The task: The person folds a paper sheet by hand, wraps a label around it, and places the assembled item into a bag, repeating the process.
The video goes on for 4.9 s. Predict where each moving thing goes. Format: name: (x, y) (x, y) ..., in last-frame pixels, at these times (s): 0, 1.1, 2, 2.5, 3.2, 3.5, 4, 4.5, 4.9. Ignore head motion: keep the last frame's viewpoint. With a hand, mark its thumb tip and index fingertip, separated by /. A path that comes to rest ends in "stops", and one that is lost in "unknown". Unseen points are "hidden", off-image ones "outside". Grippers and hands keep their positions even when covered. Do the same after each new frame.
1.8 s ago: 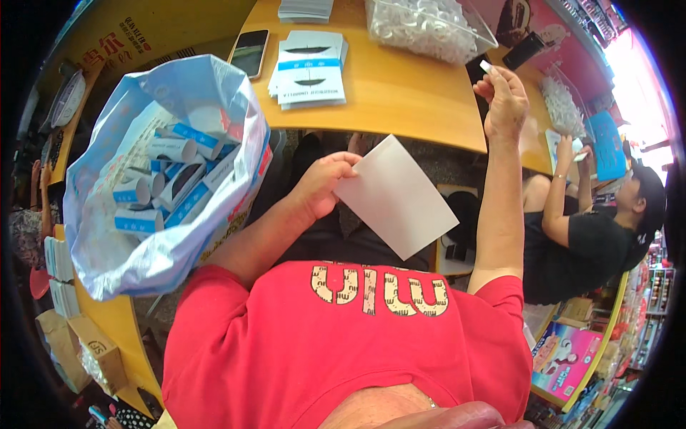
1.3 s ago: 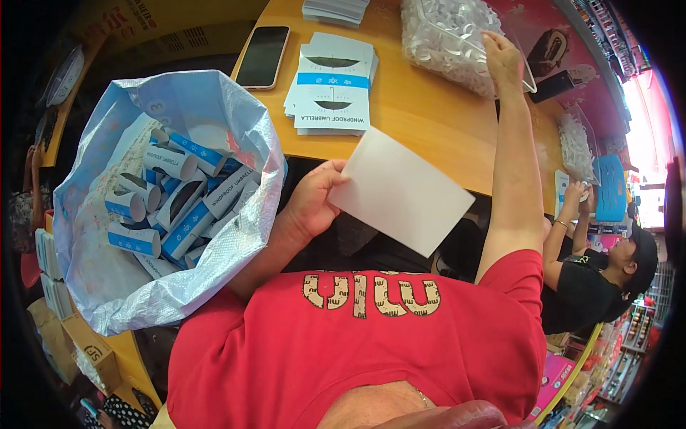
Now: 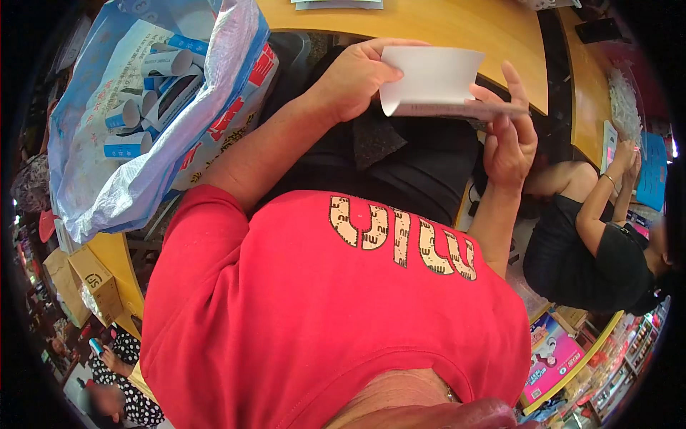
printed umbrella paper sleeve: (437, 84) (446, 74) (450, 82) (449, 87) (453, 86) (451, 85) (446, 81) stops
left hand: (405, 75)/(425, 51) (410, 65)/(423, 69) (428, 99)/(439, 97) (418, 73)/(433, 80) (412, 67)/(443, 77) (442, 106)/(450, 83) (430, 79)/(445, 77) (420, 65)/(435, 65) (421, 69)/(436, 63)
right hand: (502, 111)/(490, 102) (498, 95)/(489, 84) (493, 92)/(489, 84) (491, 97)/(489, 89) (489, 96)/(486, 87) (492, 97)/(486, 95) (484, 97)/(480, 88) (484, 103)/(479, 95) (482, 97)/(475, 95)

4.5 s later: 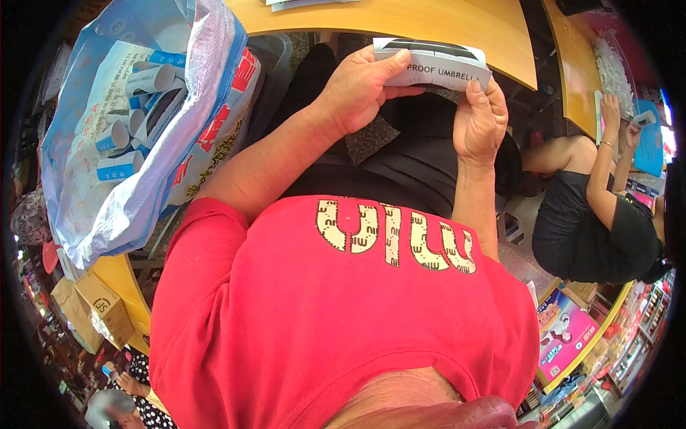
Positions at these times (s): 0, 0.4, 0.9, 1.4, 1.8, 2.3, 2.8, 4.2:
printed umbrella paper sleeve: (431, 63) (432, 59) (432, 58) (429, 57) (424, 61) (427, 67) (429, 81) hidden
left hand: (406, 50)/(420, 49) (407, 54)/(422, 47) (406, 48)/(421, 41) (408, 53)/(419, 47) (404, 56)/(418, 50) (420, 81)/(429, 71) (412, 83)/(416, 80) outside
right hand: (474, 83)/(468, 75) (472, 77)/(464, 76) (475, 81)/(469, 69) (467, 78)/(466, 73) (483, 74)/(481, 74) (430, 64)/(477, 47) (439, 82)/(476, 67) (386, 136)/(378, 133)

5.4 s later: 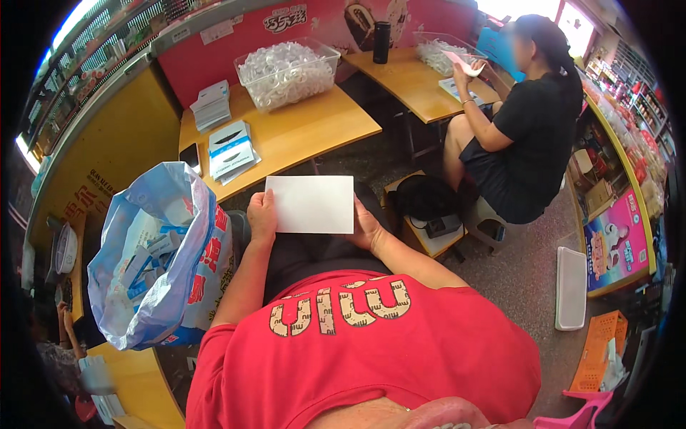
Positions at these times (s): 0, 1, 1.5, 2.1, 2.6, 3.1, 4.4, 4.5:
printed umbrella paper sleeve: (311, 205) (330, 166) (330, 164) (336, 193) (313, 187) (331, 181) (318, 182) (316, 180)
left hand: (269, 189)/(272, 197) (288, 198)/(294, 197) (284, 196)/(293, 194) (270, 199)/(277, 196) (254, 199)/(263, 195) (282, 201)/(289, 197) (299, 208)/(304, 207) (297, 208)/(302, 206)
right hand: (354, 190)/(329, 195) (379, 170)/(375, 164) (385, 162)/(379, 160) (383, 171)/(377, 167) (394, 163)/(388, 163) (302, 204)/(303, 206) (308, 207)/(308, 212) (308, 206)/(307, 212)

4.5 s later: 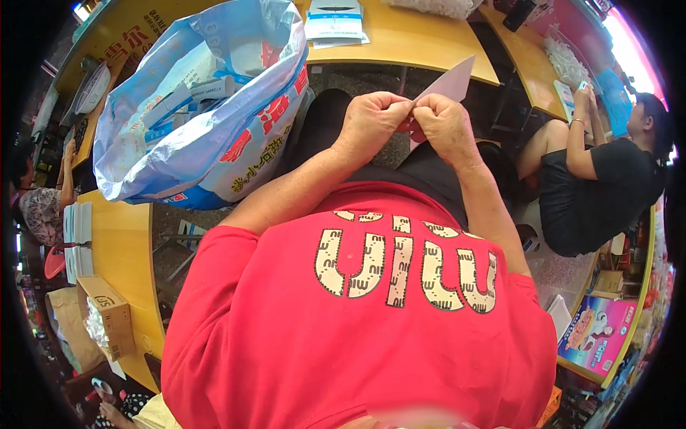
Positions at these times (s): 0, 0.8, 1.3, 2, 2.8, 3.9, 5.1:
printed umbrella paper sleeve: (444, 89) (449, 90) (428, 89) (413, 55) (429, 49) (424, 36) (421, 47)
white adhesive backing strip: hidden hidden (412, 110) (497, 51) outside hidden hidden
left hand: (410, 104)/(413, 106) (411, 111)/(413, 114) (377, 82)/(388, 83) (366, 37)/(376, 38) (389, 36)/(390, 38) (382, 15)/(414, 35) (399, 47)/(402, 59)
right hand: (419, 109)/(414, 115) (420, 113)/(413, 120) (428, 118)/(423, 120) (522, 62)/(516, 56) outside (445, 48)/(439, 35) (448, 48)/(447, 49)

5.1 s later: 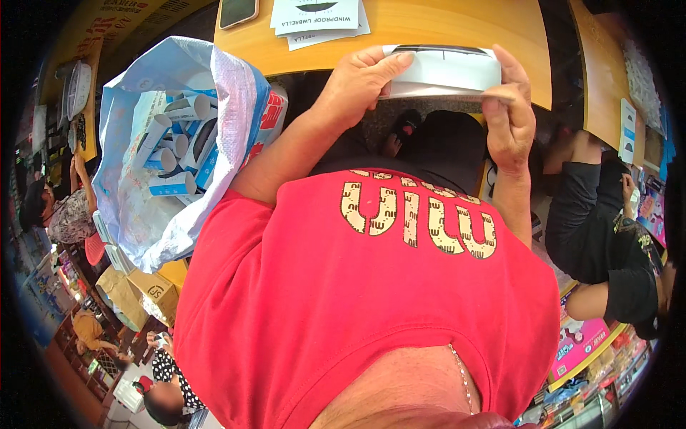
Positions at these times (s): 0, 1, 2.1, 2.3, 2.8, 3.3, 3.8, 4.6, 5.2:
printed umbrella paper sleeve: (442, 73) (459, 72) (451, 71) (450, 70) (445, 79) (437, 61) (457, 66) hidden hidden
printed umbrella paper sleeve: (315, 12) (315, 12) (315, 12) (315, 12) (315, 12) (315, 12) (315, 12) (315, 12) outside
left hand: (407, 64)/(413, 76) (421, 98)/(438, 83) (412, 71)/(434, 72) (412, 73)/(432, 76) (407, 69)/(422, 68) (394, 38)/(410, 43) (429, 66)/(438, 69) (274, 137)/(281, 116) (350, 24)/(343, 11)
right hand: (481, 99)/(482, 92) (495, 78)/(490, 69) (488, 77)/(486, 76) (489, 77)/(488, 76) (487, 75)/(492, 82) (454, 81)/(479, 55) (461, 63)/(492, 50) (464, 62)/(454, 57) (462, 67)/(457, 64)

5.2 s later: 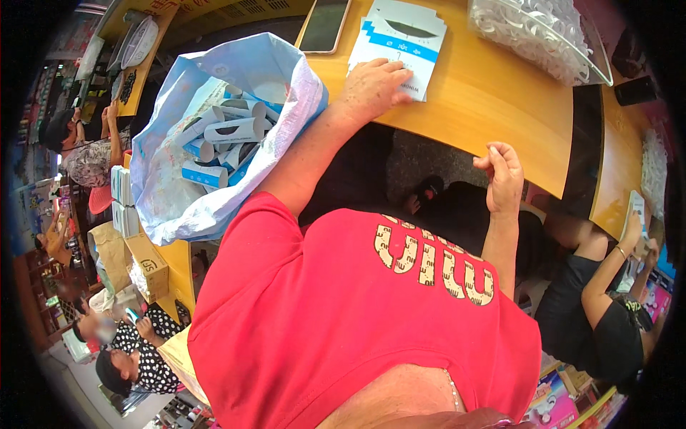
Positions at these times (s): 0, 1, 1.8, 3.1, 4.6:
printed umbrella paper sleeve: (401, 47) (498, 134) (498, 135) (496, 133) (494, 128)
left hand: (411, 89)/(408, 75) (459, 100)/(462, 104) (456, 137)/(455, 143) (458, 138)/(457, 144) (451, 140)/(450, 143)
right hand: (493, 150)/(490, 146) (484, 123)/(481, 117) (476, 124)/(476, 117) (463, 136)/(463, 135) (468, 139)/(467, 135)

